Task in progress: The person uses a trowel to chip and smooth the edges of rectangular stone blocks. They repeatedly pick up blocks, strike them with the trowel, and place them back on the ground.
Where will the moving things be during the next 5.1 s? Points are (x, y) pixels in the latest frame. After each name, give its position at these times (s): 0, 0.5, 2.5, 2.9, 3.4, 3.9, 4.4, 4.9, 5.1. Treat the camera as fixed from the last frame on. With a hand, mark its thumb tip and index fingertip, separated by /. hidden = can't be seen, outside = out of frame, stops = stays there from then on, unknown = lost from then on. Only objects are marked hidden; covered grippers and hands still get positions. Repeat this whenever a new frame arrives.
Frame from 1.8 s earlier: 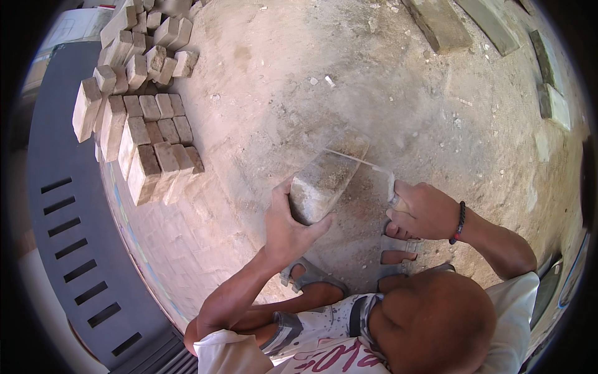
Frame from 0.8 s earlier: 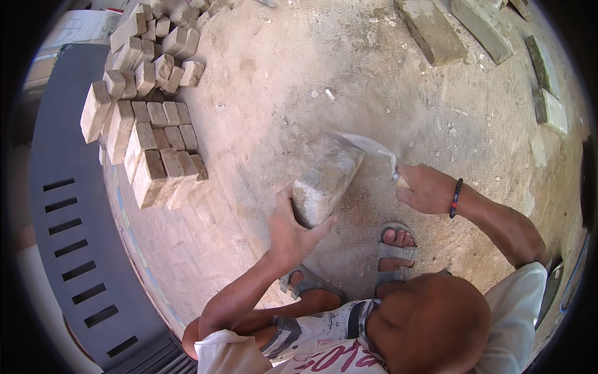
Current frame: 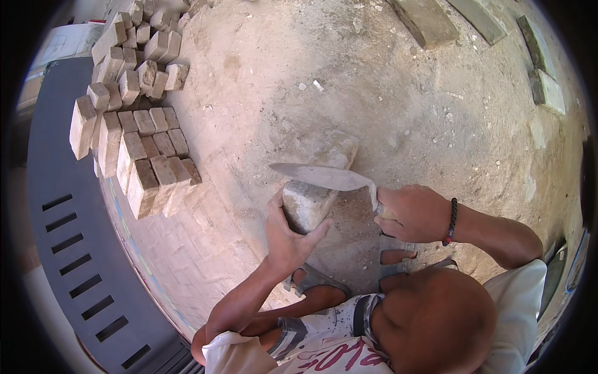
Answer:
metal trowel with wooden handle: (336, 179) (358, 131) (374, 142) (357, 171) (374, 133) (394, 80) (406, 56) (421, 88) (422, 87)
pale gray stone block: (316, 189) (311, 186) (319, 190) (316, 193) (324, 173) (356, 129) (378, 114) (390, 114) (377, 109)
left hand: (328, 222)/(285, 187) (323, 225)/(281, 193) (333, 231)/(287, 197) (334, 229)/(288, 190) (335, 204)/(289, 168) (377, 151)/(321, 117) (398, 133)/(349, 102) (407, 137)/(354, 105) (398, 127)/(342, 99)
right hand: (384, 216)/(389, 196) (387, 179)/(394, 166) (382, 193)/(389, 184) (384, 214)/(387, 192) (402, 175)/(402, 158) (425, 166)/(436, 148) (441, 136)/(455, 124) (443, 148)/(456, 136) (445, 159)/(458, 147)

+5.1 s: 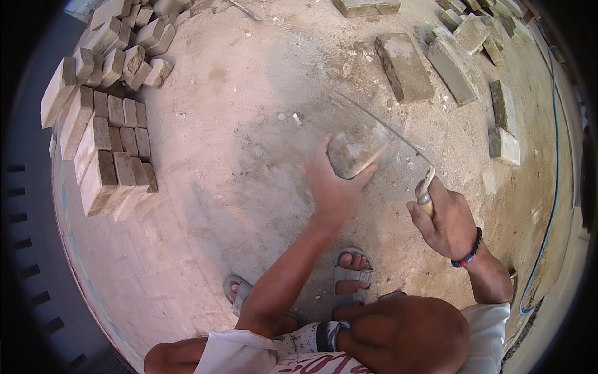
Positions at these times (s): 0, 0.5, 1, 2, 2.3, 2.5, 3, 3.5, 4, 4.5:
metal trowel with wooden handle: (402, 138) (414, 124) (417, 106) (363, 147) (358, 134) (336, 157) (339, 164) (347, 169) (332, 168) (322, 157)
pale gray stone block: (357, 151) (352, 137) (328, 146) (290, 168) (293, 170) (294, 171) (294, 172) (295, 174) (296, 176) (296, 185)
left hand: (372, 169)/(327, 137) (360, 162)/(316, 131) (333, 172)/(293, 131) (251, 140)/(247, 158) (254, 146)/(248, 164) (258, 146)/(252, 164) (256, 150)/(250, 167) (259, 152)/(251, 169) (266, 158)/(252, 172) (283, 177)/(256, 170)
right hand: (413, 200)/(424, 191) (430, 179)/(442, 173) (424, 173)/(433, 168) (361, 202)/(370, 192) (354, 196)/(363, 187) (352, 202)/(358, 189) (352, 201)/(358, 191) (356, 206)/(359, 191) (355, 210)/(360, 196) (342, 207)/(348, 193)

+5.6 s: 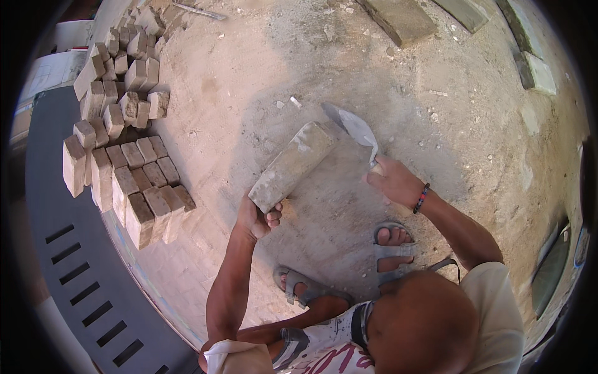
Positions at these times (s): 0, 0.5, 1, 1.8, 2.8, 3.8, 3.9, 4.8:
metal trowel with wooden handle: (358, 129) (376, 110) (362, 146) (357, 151) (474, 149) outside outside (372, 26)
pale gray stone block: (292, 166) (306, 142) (192, 225) (109, 204) stops
brownish stone block: (399, 20) (399, 20) (399, 20) (399, 20) outside (310, 15) (317, 14) (306, 63)
left hand: (257, 180)/(279, 186) (304, 179)/(276, 150) (204, 249)/(175, 226) (144, 193)/(120, 182) (392, 16)/outside (295, 9)/(294, 11) (309, 11)/(298, 7) (309, 94)/(277, 68)
right hand: (366, 176)/(374, 170) (379, 168)/(383, 163) (378, 196)/(381, 192) (373, 199)/(378, 186) (446, 191)/(448, 188) (374, 22)/(396, 26) (376, 43)/(394, 41) (391, 89)/(406, 80)

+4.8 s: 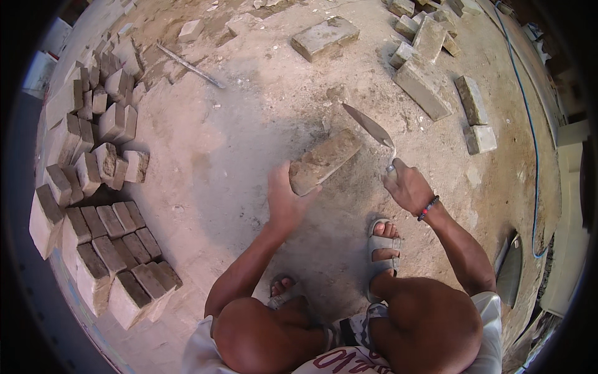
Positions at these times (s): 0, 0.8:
metal trowel with wooden handle: (375, 131) (335, 191)
right hand: (387, 186)/(395, 176) (371, 211)/(381, 202)

